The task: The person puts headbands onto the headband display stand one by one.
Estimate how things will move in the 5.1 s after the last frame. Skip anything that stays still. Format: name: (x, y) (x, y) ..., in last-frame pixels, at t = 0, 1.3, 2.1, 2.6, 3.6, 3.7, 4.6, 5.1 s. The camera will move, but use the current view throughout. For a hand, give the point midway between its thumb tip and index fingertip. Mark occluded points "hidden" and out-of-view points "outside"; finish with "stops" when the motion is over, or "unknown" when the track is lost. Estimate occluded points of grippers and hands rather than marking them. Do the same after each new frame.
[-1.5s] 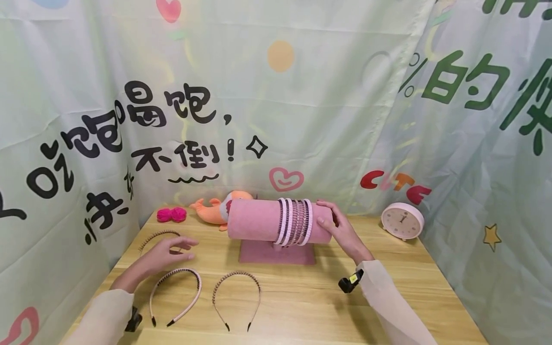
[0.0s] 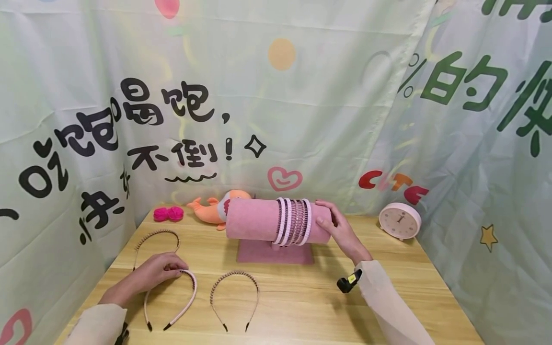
pale pink headband with dark teeth: (183, 271) (167, 257) (167, 245) (185, 231) (218, 220) (221, 220) (230, 219) (231, 220)
left hand: (188, 274) (174, 257) (176, 238) (193, 222) (226, 204) (229, 204) (239, 199) (236, 205)

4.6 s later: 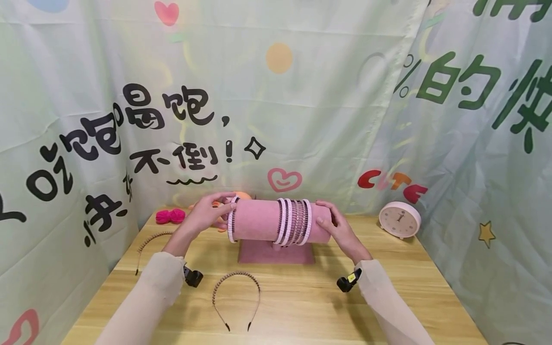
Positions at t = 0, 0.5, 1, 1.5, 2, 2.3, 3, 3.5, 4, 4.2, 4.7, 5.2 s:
pale pink headband with dark teeth: (231, 219) (232, 220) (240, 220) (252, 221) (262, 221) (265, 221) stops
left hand: (239, 200) (236, 206) (245, 206) (257, 207) (268, 207) (271, 206) (261, 202) (226, 214) (220, 245) (222, 256) (234, 277) (237, 281)

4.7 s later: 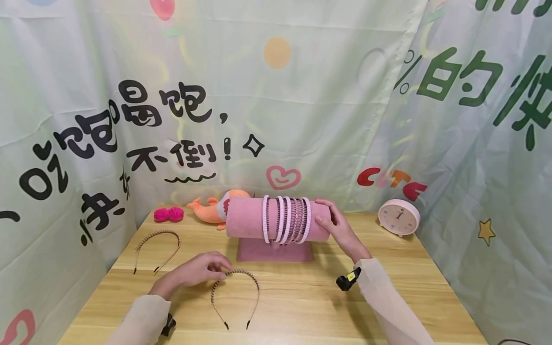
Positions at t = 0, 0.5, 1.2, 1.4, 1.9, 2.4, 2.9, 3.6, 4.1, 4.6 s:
pink spiral headband: (235, 271) (235, 270) (218, 266) (214, 266) (207, 268) (198, 264) (192, 262) (189, 259) (189, 239) (197, 221)
left hand: (233, 276) (235, 280) (222, 270) (219, 270) (213, 269) (209, 263) (201, 259) (198, 258) (198, 236) (208, 218)

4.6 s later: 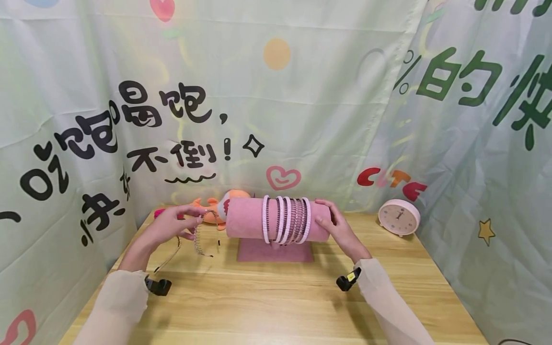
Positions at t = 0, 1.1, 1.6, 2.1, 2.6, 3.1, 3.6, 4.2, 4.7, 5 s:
pink spiral headband: (198, 221) (226, 217) (230, 217) (233, 217) (242, 218) (252, 218) (258, 218) stops
left hand: (208, 218) (234, 202) (237, 200) (236, 204) (248, 204) (258, 204) (263, 204) (259, 202) (226, 202) (202, 206)

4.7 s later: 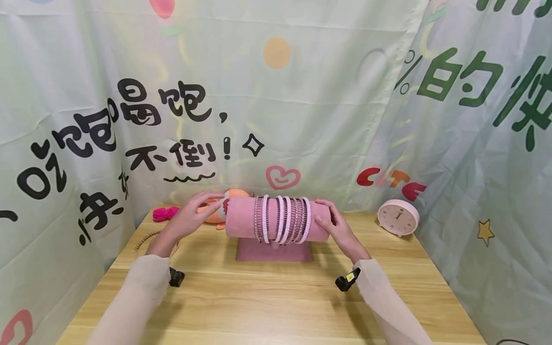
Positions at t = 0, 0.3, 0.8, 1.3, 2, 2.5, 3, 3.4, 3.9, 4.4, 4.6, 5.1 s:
tan spiral headband: (152, 234) (152, 234) (152, 234) (152, 234) (160, 230) (163, 232) (161, 236) (159, 238) (157, 241) (156, 246) (157, 248) (163, 250)
left hand: (226, 201) (201, 206) (172, 222) (162, 236) (156, 244) (158, 245) (153, 244) (153, 245) (150, 246) (153, 252) (154, 253) (161, 253)

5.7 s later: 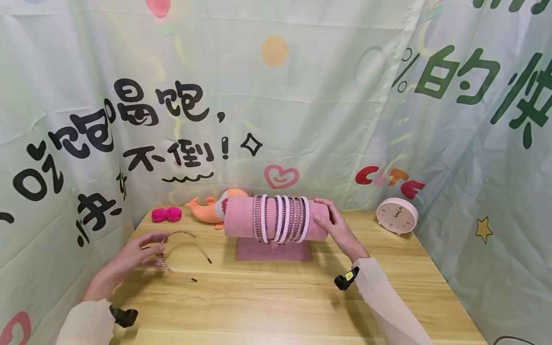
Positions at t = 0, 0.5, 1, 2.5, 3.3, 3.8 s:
tan spiral headband: (165, 242) (171, 232) (188, 218) (228, 216) (243, 219) (249, 219)
left hand: (170, 241) (179, 230) (196, 216) (235, 202) (252, 204) (256, 203)

